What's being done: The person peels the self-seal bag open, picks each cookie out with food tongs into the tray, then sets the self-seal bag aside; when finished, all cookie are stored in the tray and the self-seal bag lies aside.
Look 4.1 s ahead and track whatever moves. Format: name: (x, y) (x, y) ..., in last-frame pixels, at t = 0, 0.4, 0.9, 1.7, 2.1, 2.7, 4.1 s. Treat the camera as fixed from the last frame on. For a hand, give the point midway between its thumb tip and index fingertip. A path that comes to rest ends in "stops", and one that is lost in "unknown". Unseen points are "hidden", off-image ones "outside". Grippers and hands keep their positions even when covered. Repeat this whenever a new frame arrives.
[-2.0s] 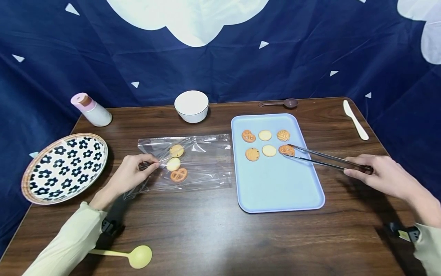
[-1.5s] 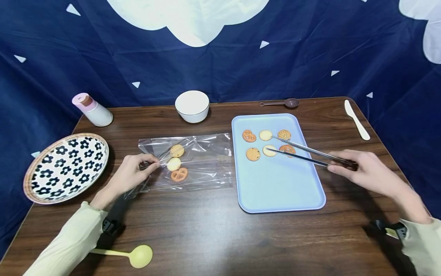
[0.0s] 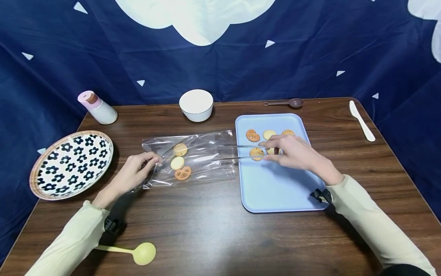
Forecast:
metal food tongs: (247, 152) (233, 159) (215, 164) (247, 158) (288, 164) (308, 176) (213, 158)
orange pretzel-shaped cookie: (183, 173) (183, 173) (183, 173) (208, 160) (245, 161) (264, 171) (264, 171)
right hand: (256, 153) (244, 159) (226, 163) (257, 159) (301, 168) (322, 181) (221, 156)

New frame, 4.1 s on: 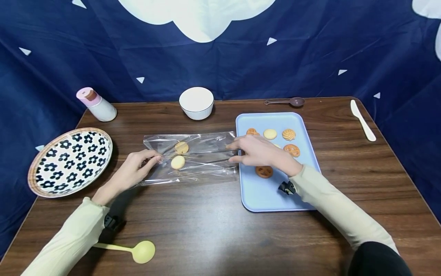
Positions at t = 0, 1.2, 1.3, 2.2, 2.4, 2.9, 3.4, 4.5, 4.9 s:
metal food tongs: (214, 157) (255, 159) (268, 159) (327, 177) (330, 178) (293, 158) (246, 155) (207, 148) (217, 152)
pale round cookie: (178, 162) (216, 158) (227, 156) (282, 168) stops
right hand: (221, 155) (266, 161) (279, 162) (342, 184) (346, 184) (306, 166) (255, 158) (216, 150) (225, 153)

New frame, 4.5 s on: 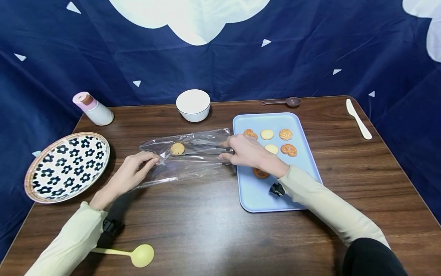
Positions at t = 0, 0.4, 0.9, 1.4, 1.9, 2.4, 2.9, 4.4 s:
metal food tongs: (205, 150) (215, 154) (258, 158) (319, 174) (345, 184) (357, 175) (355, 153) (343, 161)
round chocolate-chip cookie: (177, 149) (183, 152) (220, 152) (273, 161) (300, 169) stops
right hand: (213, 151) (222, 154) (269, 165) (332, 182) (363, 195) (371, 187) (361, 165) (343, 170)

